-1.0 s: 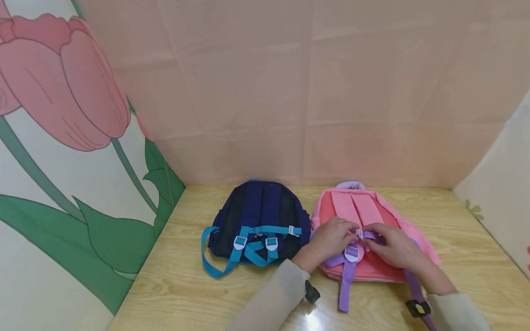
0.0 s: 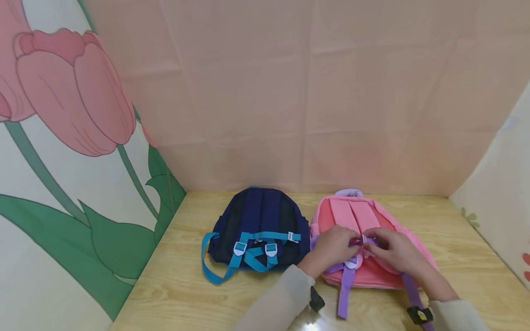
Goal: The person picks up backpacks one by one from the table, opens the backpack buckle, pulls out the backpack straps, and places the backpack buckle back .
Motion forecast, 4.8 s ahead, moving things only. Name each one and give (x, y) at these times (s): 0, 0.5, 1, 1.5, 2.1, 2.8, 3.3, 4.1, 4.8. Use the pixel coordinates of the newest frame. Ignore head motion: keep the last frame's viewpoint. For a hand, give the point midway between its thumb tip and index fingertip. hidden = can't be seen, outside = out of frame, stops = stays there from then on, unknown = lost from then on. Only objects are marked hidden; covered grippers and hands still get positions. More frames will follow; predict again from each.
right hand: (375, 241) (377, 242) (382, 242) (384, 243) (387, 245) (391, 246) (392, 246) (399, 247) (404, 247)

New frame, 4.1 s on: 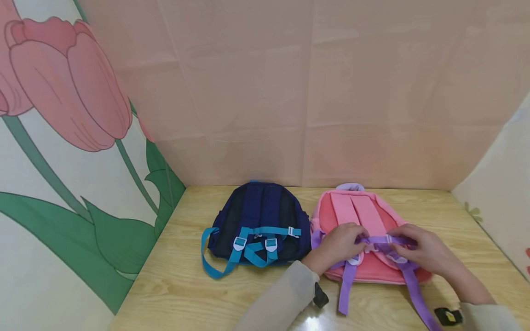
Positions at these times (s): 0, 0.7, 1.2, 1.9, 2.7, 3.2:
right hand: (400, 242) (405, 242) (410, 242) (418, 243) (424, 244) (425, 245)

